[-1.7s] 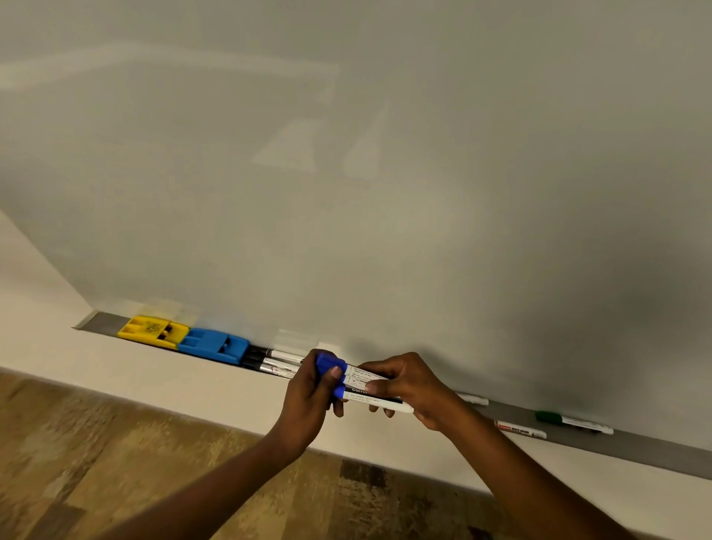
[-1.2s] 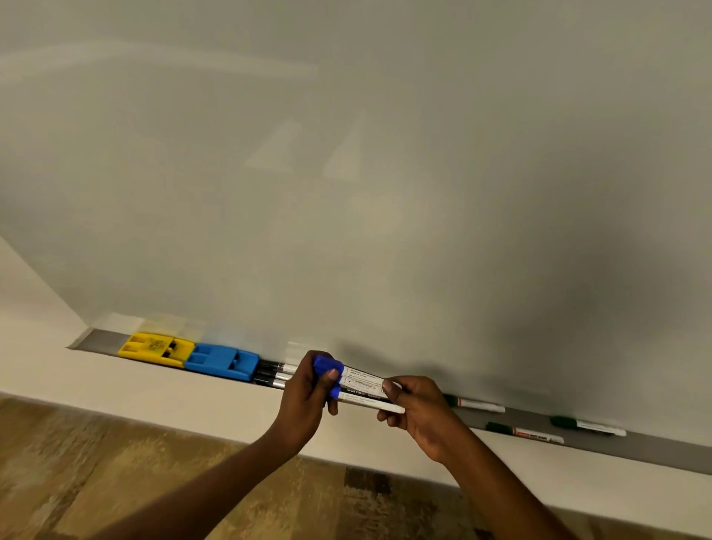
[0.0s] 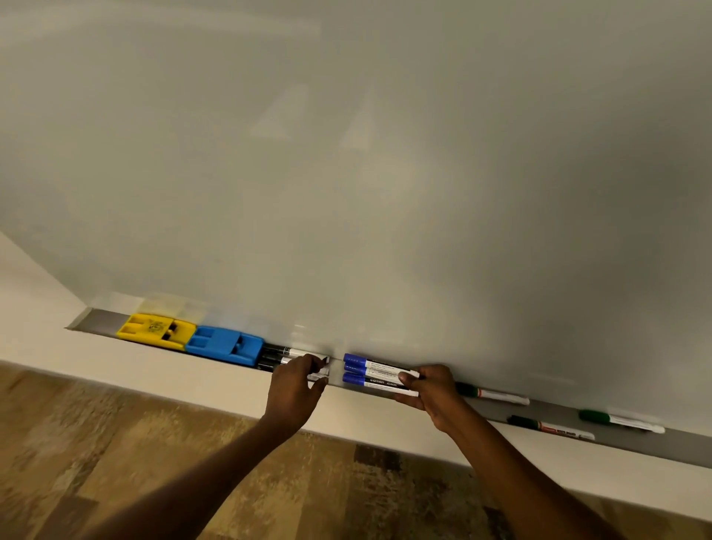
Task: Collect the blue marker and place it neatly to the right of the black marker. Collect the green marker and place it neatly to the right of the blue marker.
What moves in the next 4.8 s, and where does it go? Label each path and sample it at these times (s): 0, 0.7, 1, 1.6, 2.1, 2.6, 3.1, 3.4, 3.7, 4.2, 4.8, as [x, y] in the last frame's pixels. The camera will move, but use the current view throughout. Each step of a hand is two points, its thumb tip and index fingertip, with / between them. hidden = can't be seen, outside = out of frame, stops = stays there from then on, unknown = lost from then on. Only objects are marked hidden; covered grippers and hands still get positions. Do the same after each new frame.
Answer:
bunch of blue-capped markers: [380, 376] [367, 377] [363, 377] [362, 378] [360, 379] [362, 378] [356, 375] stops
left hand: [326, 380]/[321, 366] [325, 406]/[332, 379] [321, 400]/[334, 372] [317, 403]/[331, 373] [314, 408]/[324, 377] [339, 391]/[344, 370] [387, 394]/[390, 383] [408, 403]/[409, 391] [435, 414]/[428, 396] [449, 409]/[436, 389] [489, 406]/[461, 359]
right hand: [398, 377]/[396, 370] [380, 371]/[382, 371] [385, 377]/[387, 374] [383, 377]/[392, 374] [383, 378]/[392, 377] [402, 376]/[410, 373] [485, 431]/[487, 423] [518, 447]/[521, 433] [521, 423]/[525, 418] [512, 405]/[508, 405] [520, 414]/[520, 403]

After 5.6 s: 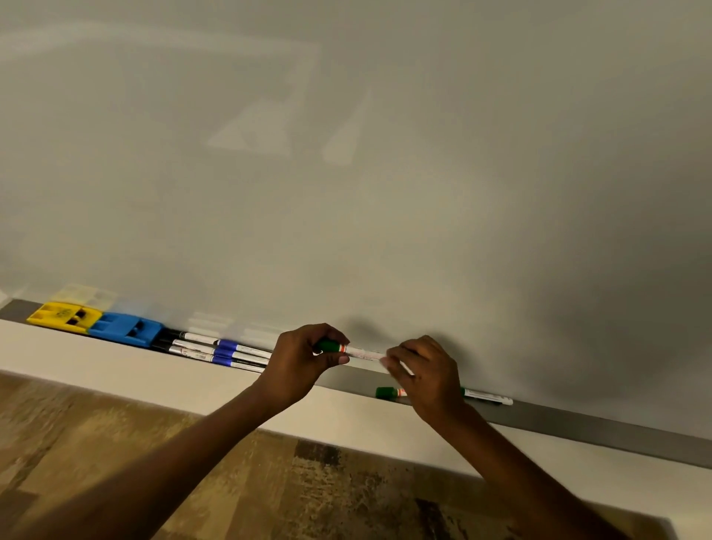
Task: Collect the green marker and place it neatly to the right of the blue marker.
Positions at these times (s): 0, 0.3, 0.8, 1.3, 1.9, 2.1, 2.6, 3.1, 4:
green-capped marker with red band: [355, 352] [356, 356] [351, 363] [348, 372] [353, 385] [362, 388] [365, 397] [379, 395] [364, 384]
green-capped marker with red band: [400, 393] [400, 393] [407, 391] [411, 387] [392, 363] [383, 366] [363, 379] [372, 374] [364, 369]
left hand: [347, 359]/[348, 345] [343, 362]/[346, 349] [336, 368]/[340, 354] [333, 377]/[334, 363] [336, 382]/[338, 376] [340, 382]/[347, 379] [349, 380]/[344, 369] [345, 365]/[348, 366] [328, 358]/[333, 357]
right hand: [386, 353]/[392, 350] [416, 386]/[415, 380] [417, 399]/[419, 389] [418, 399]/[419, 384] [399, 379]/[398, 364] [392, 384]/[384, 366] [378, 395]/[370, 370] [386, 373]/[379, 366] [495, 430]/[490, 427]

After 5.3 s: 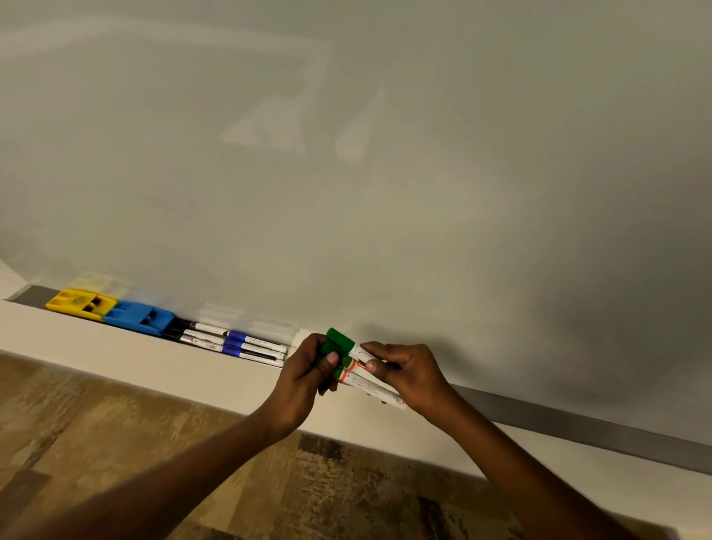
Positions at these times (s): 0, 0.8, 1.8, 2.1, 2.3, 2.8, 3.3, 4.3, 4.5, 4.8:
green-capped marker with red band: [367, 386] [356, 388] [338, 370] [339, 367] [339, 366] [333, 371] [321, 373] [313, 371] stops
green-capped marker with red band: [363, 372] [351, 372] [338, 359] [339, 356] [339, 356] [334, 362] [323, 364] [315, 364] stops
green-capped white marker: [360, 354] [340, 352] [329, 341] [332, 339] [336, 340] [333, 348] [320, 350] [312, 351] stops
left hand: [335, 354]/[340, 355] [321, 338]/[330, 344] [309, 332]/[316, 336] [315, 345]/[314, 339] [311, 343]/[300, 334] [300, 358]/[295, 339] [289, 377]/[295, 354] [288, 369]/[290, 363] stops
right hand: [367, 363]/[360, 344] [345, 365]/[339, 345] [353, 355]/[343, 356] [354, 355]/[348, 352] [356, 357]/[348, 357] [350, 362]/[347, 363] [336, 363]/[337, 361] [332, 367]/[335, 359] stops

